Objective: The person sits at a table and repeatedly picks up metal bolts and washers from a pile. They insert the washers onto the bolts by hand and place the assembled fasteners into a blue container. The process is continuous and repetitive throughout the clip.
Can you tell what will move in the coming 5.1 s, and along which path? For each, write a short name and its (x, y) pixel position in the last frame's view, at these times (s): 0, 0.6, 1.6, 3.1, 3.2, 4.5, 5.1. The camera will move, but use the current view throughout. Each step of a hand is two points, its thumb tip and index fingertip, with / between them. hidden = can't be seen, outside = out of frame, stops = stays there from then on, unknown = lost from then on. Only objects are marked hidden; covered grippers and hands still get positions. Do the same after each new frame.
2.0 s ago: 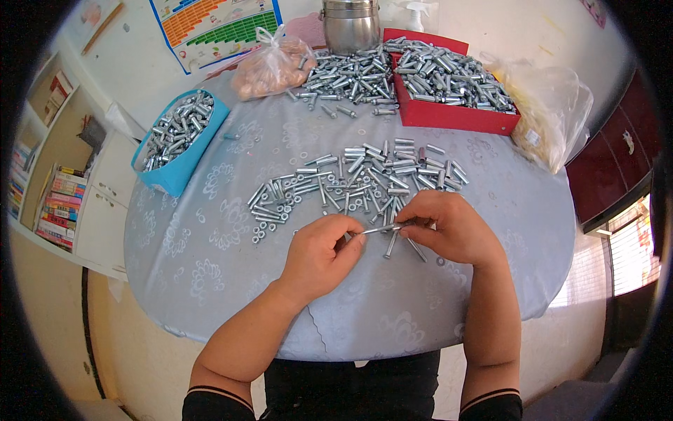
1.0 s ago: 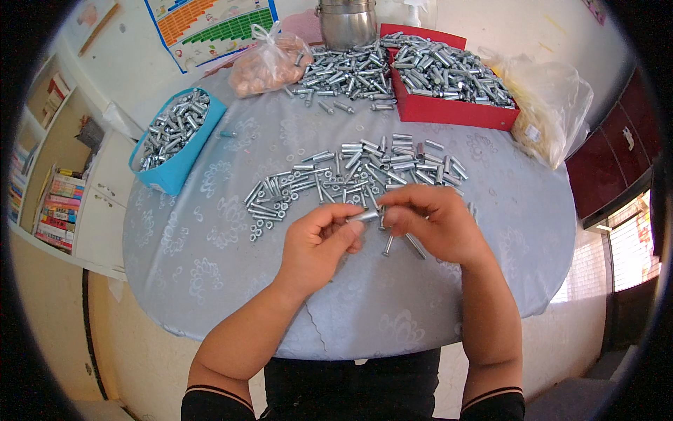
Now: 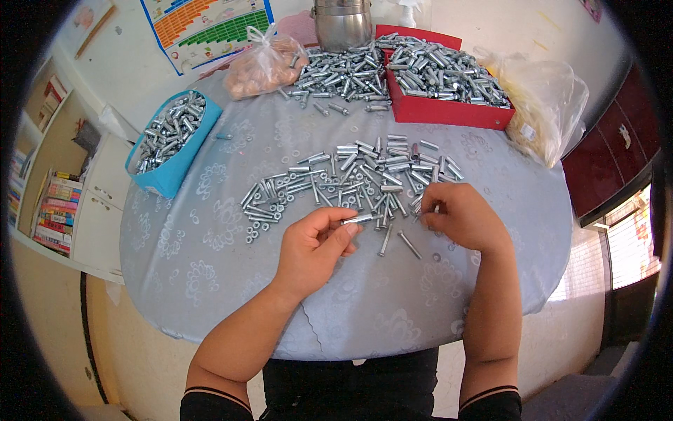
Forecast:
silver sleeve anchor bolt: (357, 219) (361, 219) (360, 219) (359, 217) (359, 217) (362, 214) (329, 193)
left hand: (350, 227)/(355, 215) (353, 227)/(359, 215) (351, 225)/(357, 213) (350, 226)/(357, 212) (350, 226)/(358, 212) (349, 223)/(357, 210) (319, 204)/(327, 192)
right hand: (429, 219)/(428, 209) (390, 213)/(386, 208) (386, 218)/(383, 212) (456, 222)/(455, 218) (454, 223)/(453, 218) (389, 217)/(389, 209) (415, 178)/(416, 177)

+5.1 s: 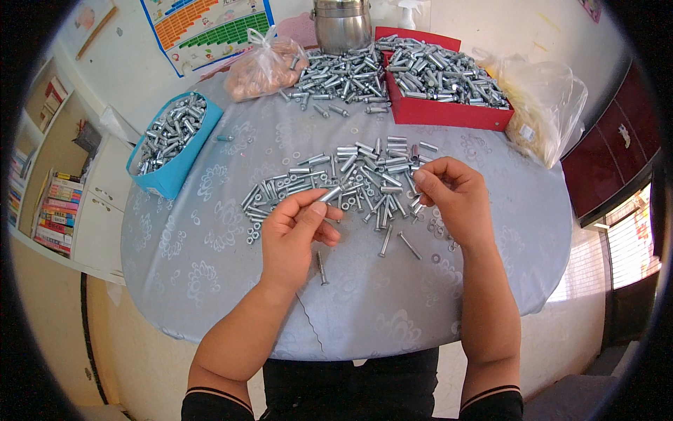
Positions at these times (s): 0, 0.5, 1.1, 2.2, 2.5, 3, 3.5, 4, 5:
silver sleeve anchor bolt: (329, 195) (321, 190) (323, 191) (339, 200) (344, 203) (350, 208) (357, 215) stops
small silver hex nut: hidden hidden hidden hidden (373, 240) (374, 200) (377, 213) (373, 211) (372, 213)
right hand: (414, 179)/(415, 178) (379, 213)/(380, 207) (359, 213)/(358, 204) (379, 250)/(378, 237) (387, 245)/(379, 232) (377, 210)/(375, 197) (377, 205)/(382, 217) (374, 218)/(379, 219) (371, 215)/(375, 217)

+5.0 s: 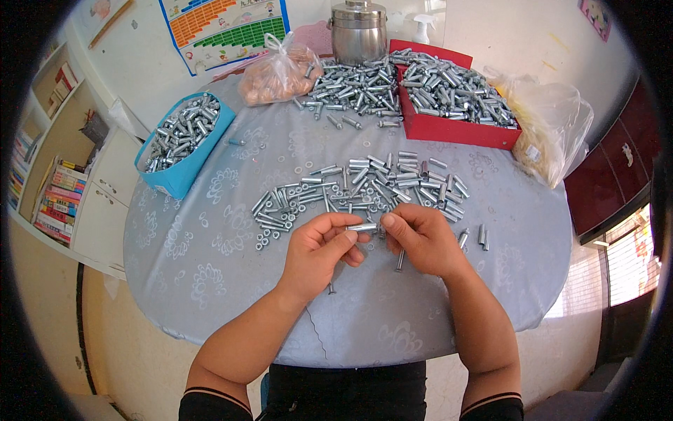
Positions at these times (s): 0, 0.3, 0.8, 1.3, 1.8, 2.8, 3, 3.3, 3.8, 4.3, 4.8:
silver sleeve anchor bolt: (363, 227) (363, 227) (363, 228) (363, 229) (364, 227) (376, 235) hidden hidden hidden hidden hidden
left hand: (351, 232)/(360, 220) (351, 232)/(360, 221) (352, 233)/(361, 223) (352, 234)/(361, 224) (353, 232)/(361, 220) (348, 226)/(354, 216) (335, 217)/(340, 206) (325, 212)/(330, 202) (314, 205)/(317, 195) (351, 224)/(348, 203) (346, 222)/(351, 197)
right hand: (382, 228)/(384, 230) (381, 228)/(385, 228) (377, 232)/(384, 226) (380, 233)/(383, 228) (381, 231)/(384, 228) (391, 232)/(391, 230) (405, 227)/(401, 229) (455, 167)/(443, 157) (447, 173)/(437, 171) (444, 173)/(435, 174) (435, 182)/(433, 180)

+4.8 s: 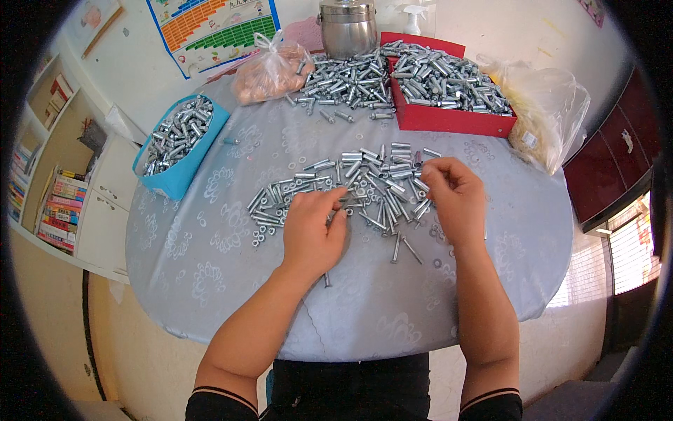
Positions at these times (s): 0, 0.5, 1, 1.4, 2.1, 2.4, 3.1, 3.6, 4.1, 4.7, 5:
thin silver bolt: (343, 202) (345, 206) (344, 204) (355, 204) (357, 207) (330, 191) (371, 225) (392, 246) (408, 245) (403, 258) (400, 253)
silver metal sleeve: hidden (399, 185) (375, 199) (376, 197) (359, 207) (332, 189) (372, 225) (392, 246) (408, 245) (403, 258) (400, 253)
flat metal washer: (436, 263) (436, 263) (436, 263) (436, 263) (436, 263) (436, 263) (436, 263) (437, 264) (432, 255) (422, 262) (419, 254)
left hand: (340, 215)/(344, 191) (333, 204)/(336, 186) (332, 202)/(338, 191) (342, 208)/(351, 197) (350, 215)/(354, 195) (324, 199)/(326, 189) (359, 232)/(363, 219) (382, 252)/(386, 239) (396, 248)/(402, 238) (391, 263)/(396, 251) (389, 257)/(395, 245)
right hand: (428, 172)/(427, 170) (404, 199)/(402, 180) (382, 205)/(385, 194) (387, 199)/(389, 194) (379, 215)/(374, 199) (400, 188)/(398, 181) (421, 214)/(420, 208) (442, 265)/(442, 255) (438, 251)/(434, 247) (422, 267)/(419, 260) (431, 260)/(434, 255)

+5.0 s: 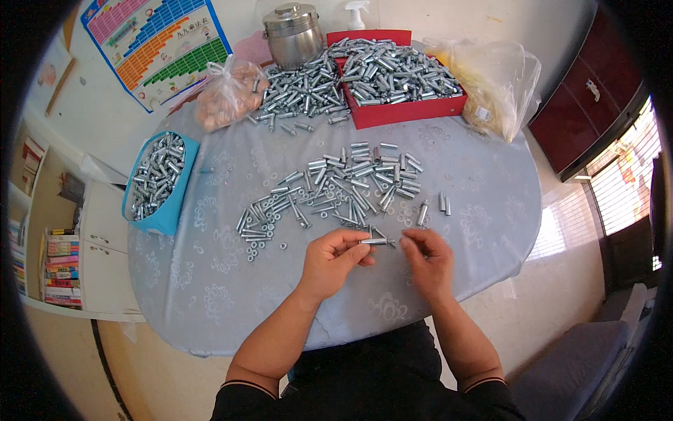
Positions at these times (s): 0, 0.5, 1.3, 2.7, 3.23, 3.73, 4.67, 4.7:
thin silver bolt: (374, 242) (372, 235) (374, 239) (376, 242) (376, 243) (377, 243) (322, 208) (319, 207)
silver metal sleeve: (374, 242) (372, 235) (374, 239) (376, 242) (376, 243) (377, 243) (323, 207) (320, 206)
left hand: (365, 248)/(368, 236) (363, 242)/(366, 231) (364, 245)/(368, 234) (365, 248)/(369, 237) (367, 249)/(370, 238) (369, 252)/(371, 239) (319, 218)/(321, 209) (315, 216)/(317, 207)
right hand: (404, 242)/(405, 237) (414, 220)/(417, 219) (395, 242)/(395, 240) (397, 248)/(395, 241) (395, 248)/(399, 243) (394, 249)/(398, 246) (372, 216)/(373, 206) (366, 213)/(368, 203)

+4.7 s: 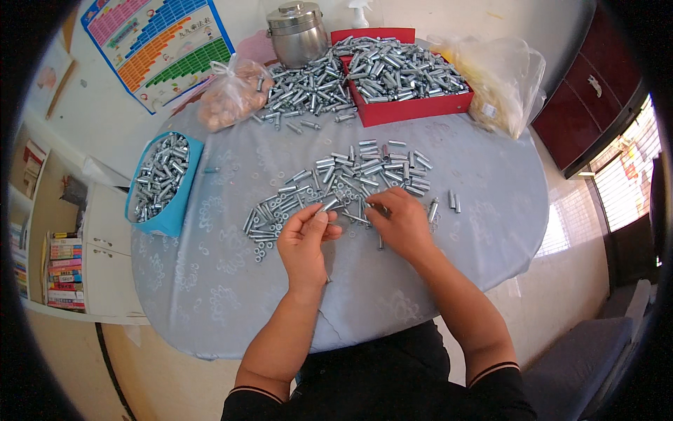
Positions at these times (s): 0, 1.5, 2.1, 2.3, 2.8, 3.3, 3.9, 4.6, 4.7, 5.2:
thin silver bolt: (327, 206) (371, 227) (372, 229) (371, 229) (373, 231) (375, 232) (376, 227) (380, 230) (380, 230) (378, 256)
silver metal sleeve: (328, 205) (371, 227) (372, 229) (371, 229) (373, 231) (375, 232) (376, 227) (380, 230) (380, 230) (377, 257)
small silver hex nut: (368, 206) (389, 226) (390, 226) (388, 226) (392, 228) (392, 230) (392, 228) (394, 228) (394, 228) hidden
left hand: (323, 216)/(325, 207) (361, 233)/(365, 222) (362, 235)/(367, 223) (362, 234)/(366, 224) (364, 236)/(368, 225) (367, 240)/(369, 226) (362, 234)/(365, 223) (366, 236)/(369, 226) (366, 236)/(368, 227) (322, 217)/(323, 207)
right hand: (375, 212)/(376, 201) (396, 224)/(393, 224) (394, 229)/(392, 223) (391, 231)/(392, 223) (394, 228)/(393, 230) (391, 234)/(390, 227) (391, 233)/(391, 227) (393, 231)/(392, 224) (393, 231)/(392, 224) (385, 244)/(387, 243)

